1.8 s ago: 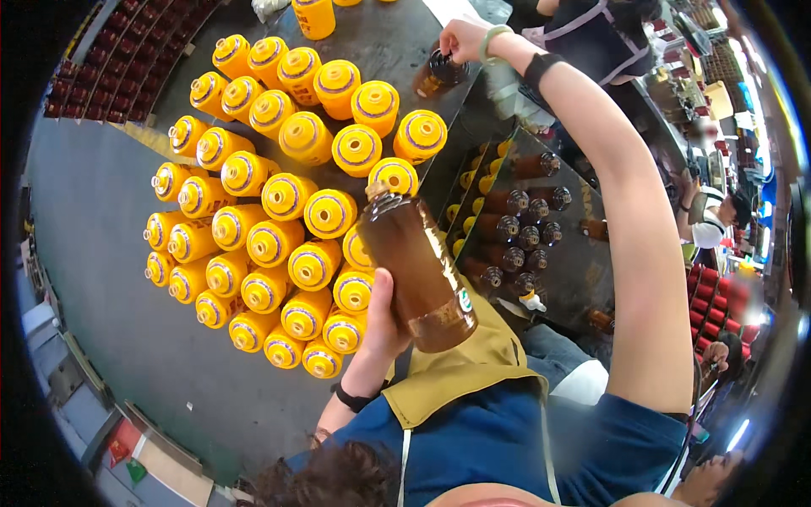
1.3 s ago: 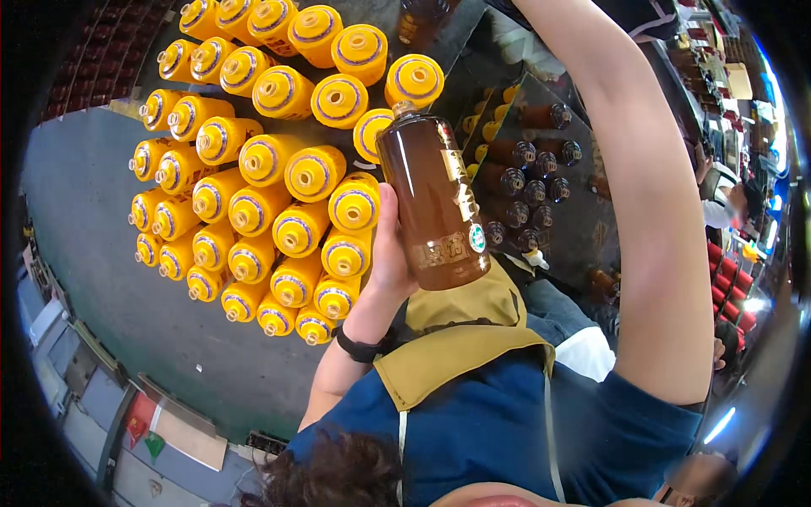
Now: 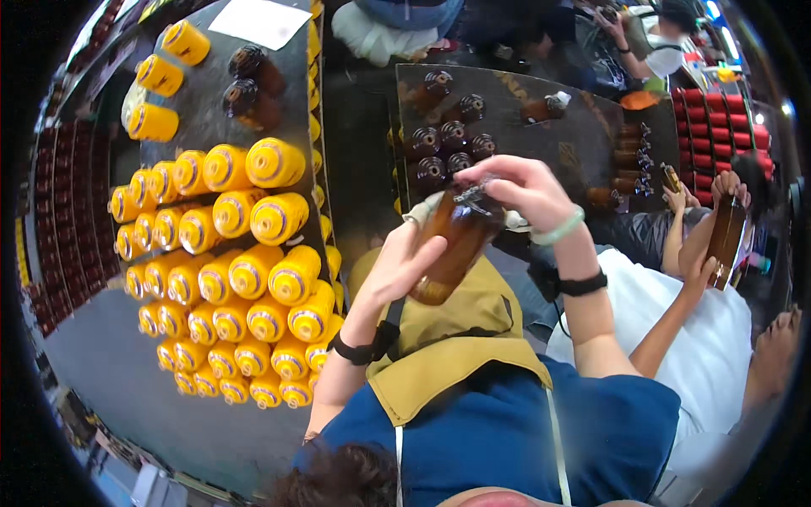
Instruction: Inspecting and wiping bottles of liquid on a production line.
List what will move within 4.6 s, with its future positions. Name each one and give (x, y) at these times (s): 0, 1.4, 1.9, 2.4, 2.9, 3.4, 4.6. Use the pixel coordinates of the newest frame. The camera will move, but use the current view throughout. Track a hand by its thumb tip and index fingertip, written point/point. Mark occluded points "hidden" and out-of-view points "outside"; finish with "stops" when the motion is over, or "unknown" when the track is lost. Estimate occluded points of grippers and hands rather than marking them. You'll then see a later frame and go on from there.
brown glass bottle with gold lettering: (252, 104) (230, 98) (298, 81) (410, 129) (431, 158) (493, 162) (557, 201)
left hand: (440, 242)/(434, 201) (260, 238)/(236, 221) (348, 201)/(270, 151) (418, 217)/(359, 163) (426, 226)/(380, 176) (395, 207)/(466, 201) (503, 211)/(508, 195)
right hand: (485, 184)/(471, 175) (241, 108)/(242, 85) (343, 11)/(334, 16) (419, 45)/(395, 56) (423, 69)/(414, 85) (505, 100)/(458, 89) (559, 142)/(521, 130)

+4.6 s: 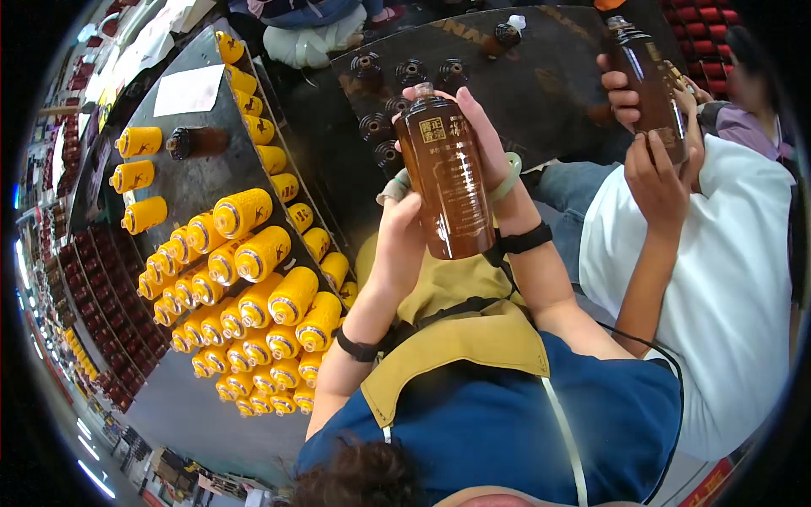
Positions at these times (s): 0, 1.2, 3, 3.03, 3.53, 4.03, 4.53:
brown glass bottle with gold lettering: (445, 175) (461, 178) (399, 212) (397, 216) (390, 213) (381, 224) (387, 217)
left hand: (415, 197)/(430, 170) (428, 176)/(464, 176) (401, 266)/(389, 212) (395, 271)/(391, 214) (364, 257)/(406, 218) (346, 259)/(401, 218) (351, 253)/(384, 221)
right hand: (461, 88)/(412, 95) (472, 102)/(443, 107) (404, 115)/(364, 123) (405, 113)/(360, 124) (386, 130)/(356, 138) (414, 115)/(354, 120) (371, 168)/(379, 115)

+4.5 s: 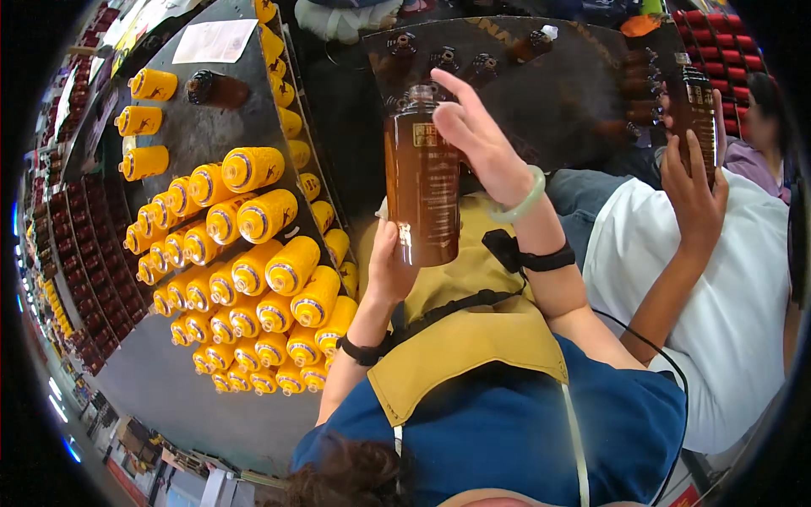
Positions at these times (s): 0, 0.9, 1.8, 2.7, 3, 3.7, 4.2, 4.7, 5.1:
brown glass bottle with gold lettering: (423, 183) (415, 174) (427, 169) (426, 170) (429, 170) (429, 168) (419, 153) (273, 98) (229, 117)
left hand: (376, 217)/(412, 191) (369, 205)/(430, 182) (465, 230)/(396, 174) (465, 246)/(376, 194) (470, 246)/(378, 196) (475, 243)/(379, 201) (468, 226)/(372, 174) (366, 223)/(299, 204) (338, 242)/(303, 227)
right hand: (429, 123)/(434, 80) (444, 154)/(434, 97) (451, 106)/(419, 117) (459, 99)/(381, 124) (454, 98)/(379, 125) (455, 108)/(365, 122) (463, 96)/(395, 107) (268, 115)/(272, 53) (226, 139)/(226, 91)

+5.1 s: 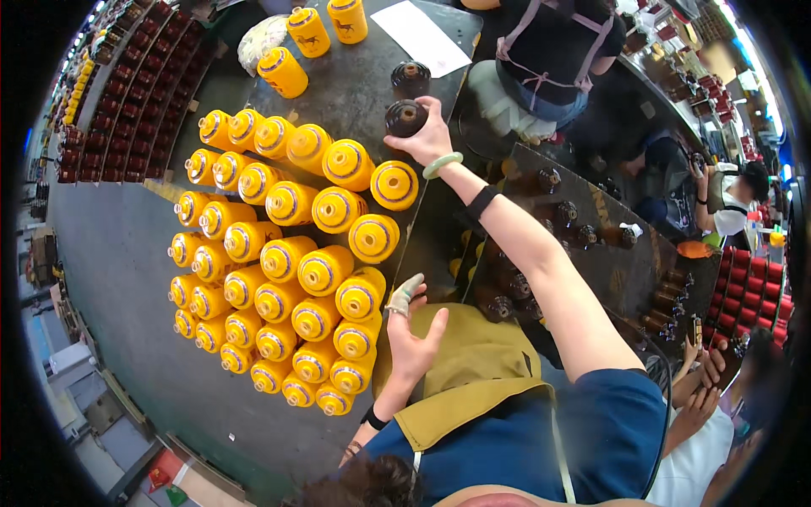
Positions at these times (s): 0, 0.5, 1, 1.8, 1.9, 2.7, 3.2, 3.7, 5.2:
brown glass bottle with gold lettering: (411, 82) (411, 84) (493, 133) (538, 295) (535, 300) (530, 313) (534, 307) (554, 311) (559, 319)
left hand: (442, 313)/(420, 280) (439, 306)/(424, 274) (461, 286)/(432, 235) unknown
right hand: (388, 139)/(421, 101) (408, 76)/(424, 62) (534, 109)/(532, 101) (594, 241)/(562, 228) (586, 244)/(556, 233) (574, 256)/(545, 250) (581, 253)/(555, 255) (621, 262)/(595, 240) (613, 264)/(587, 252)

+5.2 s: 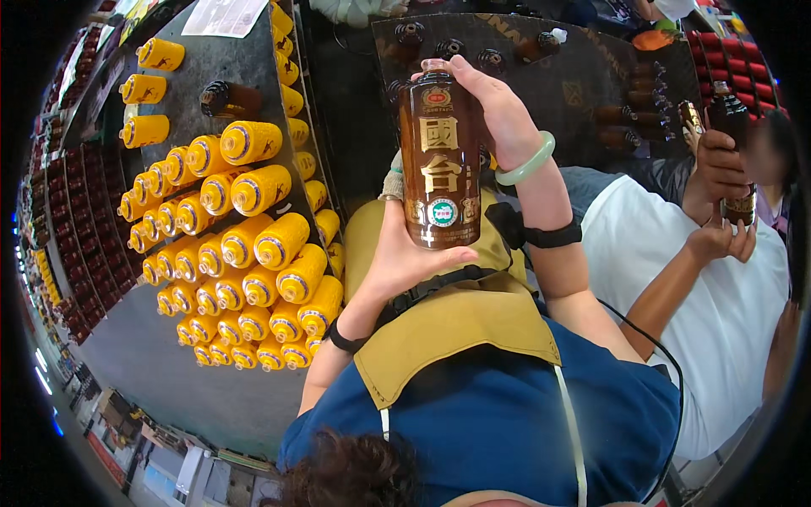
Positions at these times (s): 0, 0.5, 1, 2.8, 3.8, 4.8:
brown glass bottle with gold lettering: (440, 158) (439, 163) (437, 169) (505, 180) (497, 98) (525, 92)
left hand: (475, 254)/(417, 159) (479, 258)/(417, 163) (473, 265)/(421, 173) (473, 241)/(470, 153) (422, 194)/(396, 145) (384, 99)/(431, 81)
right hand: (455, 61)/(424, 70) (455, 63)/(420, 72) (451, 63)/(418, 80) (560, 129)/(541, 124) (492, 98)/(507, 96) (548, 86)/(498, 81)

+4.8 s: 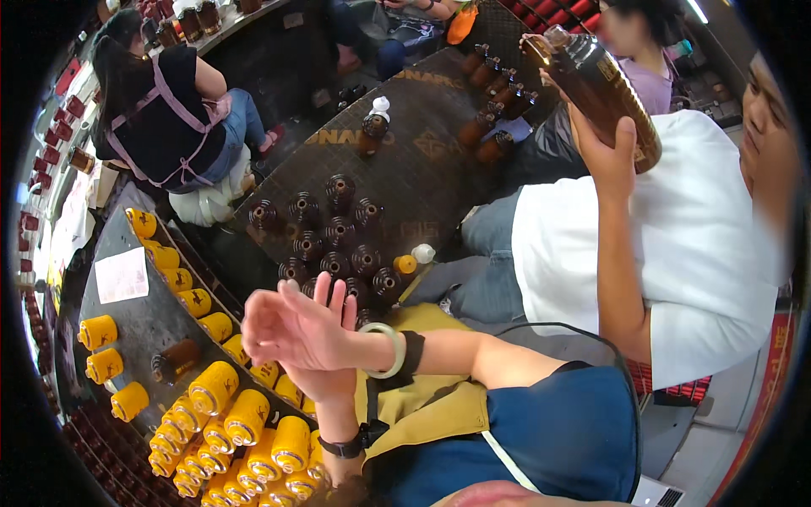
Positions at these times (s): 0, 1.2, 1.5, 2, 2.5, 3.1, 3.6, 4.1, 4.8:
brown glass bottle with gold lettering: (604, 99) (604, 99) (604, 99) (604, 99) (604, 99) (604, 99) (496, 125) (259, 280) (232, 381)
left hand: (267, 341)/(287, 293) (241, 390)/(251, 347) (243, 388)/(259, 365) (244, 415)/(249, 382) (248, 404)/(260, 367) (256, 325)/(262, 295) (481, 125)/(474, 125) (285, 278)/(298, 247) (270, 372)/(257, 353)
right hand: (357, 255)/(315, 299) (491, 239)/(425, 191) (437, 280)/(388, 236) (347, 392)/(323, 358) (276, 481)/(272, 459) (282, 480)/(268, 450) (344, 502)/(321, 463) (394, 315)/(373, 278) (293, 379)/(268, 337)

